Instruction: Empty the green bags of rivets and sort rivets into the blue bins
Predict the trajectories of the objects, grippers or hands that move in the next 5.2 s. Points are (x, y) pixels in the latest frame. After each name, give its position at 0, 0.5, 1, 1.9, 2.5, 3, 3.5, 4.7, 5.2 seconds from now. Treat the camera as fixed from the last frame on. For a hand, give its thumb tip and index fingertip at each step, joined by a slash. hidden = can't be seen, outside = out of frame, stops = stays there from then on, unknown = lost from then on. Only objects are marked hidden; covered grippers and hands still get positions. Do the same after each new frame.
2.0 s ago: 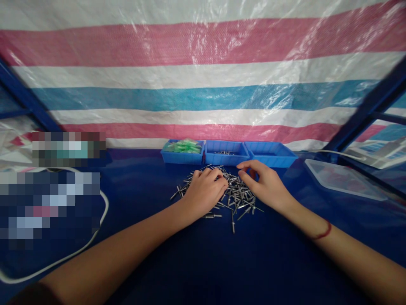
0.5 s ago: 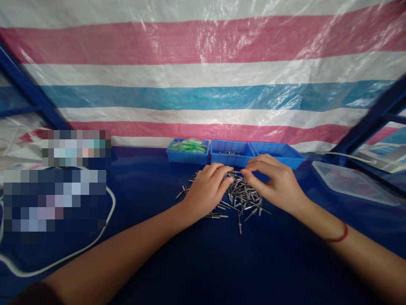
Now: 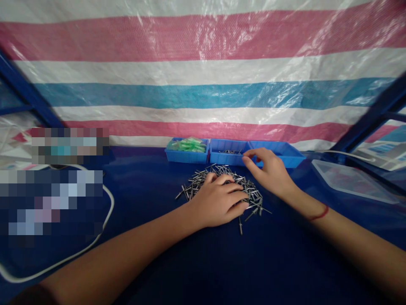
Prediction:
silver blind rivet: hidden hidden (237, 183) (242, 160) hidden hidden hidden hidden hidden
left hand: (247, 204)/(246, 199) (241, 193)/(245, 191) (238, 190)/(236, 184) (235, 182)/(232, 189) (235, 195)/(237, 193) (230, 190)/(227, 190) (229, 184)/(224, 186) (241, 192)/(241, 194) (243, 195)/(236, 198)
right hand: (244, 158)/(243, 158) (246, 179)/(244, 181) (241, 183)/(238, 186) (248, 165)/(244, 170) (256, 169)/(252, 168) (254, 176)/(249, 175) (252, 178)/(248, 178) (249, 189)/(243, 188) (247, 194)/(242, 192)

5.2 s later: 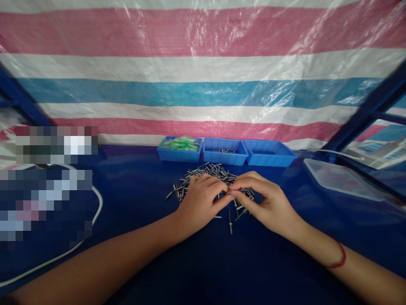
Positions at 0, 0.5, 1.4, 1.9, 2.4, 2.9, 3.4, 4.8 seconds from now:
left hand: (233, 195)/(226, 198) (228, 189)/(226, 190) (223, 196)/(235, 189) (234, 197)/(236, 194) (234, 195)/(232, 196) (233, 184)/(233, 184) (230, 181)/(231, 182) (218, 175)/(228, 174)
right hand: (236, 193)/(231, 191) (236, 188)/(232, 188) (244, 161)/(243, 162) (248, 171)/(244, 172) (241, 177)/(239, 179) (234, 188)/(230, 191) (235, 187)/(232, 187) (229, 145)/(234, 150)

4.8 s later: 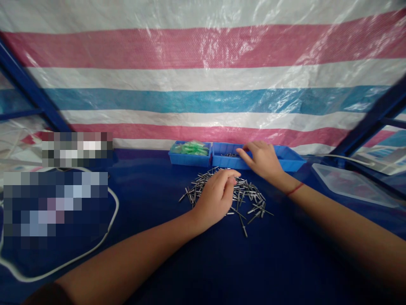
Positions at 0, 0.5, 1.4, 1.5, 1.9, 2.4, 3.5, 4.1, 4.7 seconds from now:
silver blind rivet: hidden hidden hidden hidden hidden hidden (244, 185) (249, 149) hidden
left hand: (232, 179)/(241, 177) (239, 194)/(237, 197) (234, 194)/(231, 195) (235, 192)/(230, 194) (231, 194)/(229, 197) (230, 196)/(231, 199) (242, 189)/(242, 189) (229, 176)/(233, 173) (234, 189)/(237, 189)
right hand: (240, 149)/(244, 154) (250, 178)/(248, 177) (247, 183)/(245, 183) (248, 184)/(245, 184) (247, 184)/(245, 185) (247, 185)/(245, 185) (249, 188)/(245, 187) (251, 153)/(248, 158) (250, 176)/(246, 177)

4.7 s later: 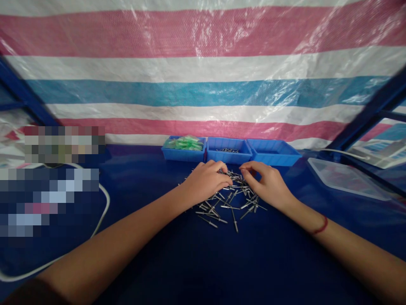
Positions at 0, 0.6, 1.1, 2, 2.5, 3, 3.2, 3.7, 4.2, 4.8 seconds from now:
silver blind rivet: hidden hidden hidden (235, 178) (236, 178) (236, 172) (240, 142) hidden hidden hidden
left hand: (227, 185)/(230, 185) (226, 183)/(224, 186) (226, 184)/(223, 187) (232, 182)/(233, 182) (233, 181)/(232, 181) (230, 176)/(227, 170) (206, 163)/(208, 155) (194, 176)/(201, 175) (197, 183)/(201, 186) (203, 187)/(202, 187)
right hand: (243, 171)/(239, 172) (241, 176)/(237, 177) (242, 177)/(237, 175) (239, 182)/(237, 179) (240, 181)/(239, 182) (240, 173)/(236, 176) (244, 147)/(240, 151) (233, 180)/(228, 176) (217, 201)/(210, 193) (221, 198)/(214, 194)

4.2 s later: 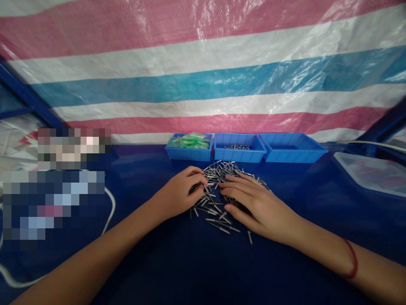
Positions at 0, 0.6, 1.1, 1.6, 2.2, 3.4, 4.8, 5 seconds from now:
silver blind rivet: hidden hidden hidden hidden hidden (229, 183) (235, 194) (248, 154)
left hand: (204, 185)/(209, 188) (211, 190)/(210, 189) (207, 191)/(213, 189) (219, 192)/(212, 192) (213, 186)/(210, 192) (226, 188)/(233, 181) (235, 197)/(233, 193) (214, 193)/(211, 191)
right hand: (228, 207)/(219, 197) (233, 203)/(224, 198) (234, 204)/(225, 199) (233, 204)/(224, 200) (233, 204)/(224, 200) (238, 195)/(233, 189) (241, 200)/(231, 199) (252, 163)/(245, 166)

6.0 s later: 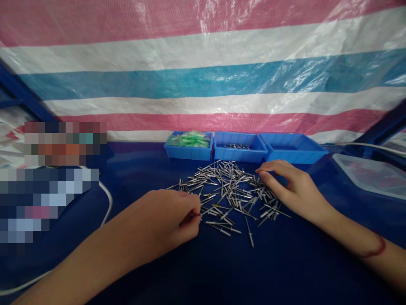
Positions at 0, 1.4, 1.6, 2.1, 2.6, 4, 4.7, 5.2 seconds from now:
left hand: (190, 217)/(190, 226) (196, 229)/(199, 167) (197, 229)/(203, 171) unknown
right hand: (261, 175)/(258, 176) (258, 184)/(254, 165) (258, 184)/(250, 172) (259, 184)/(248, 177) (256, 189)/(245, 185) (278, 170)/(270, 174) (271, 174)/(264, 176) (269, 176)/(262, 178)

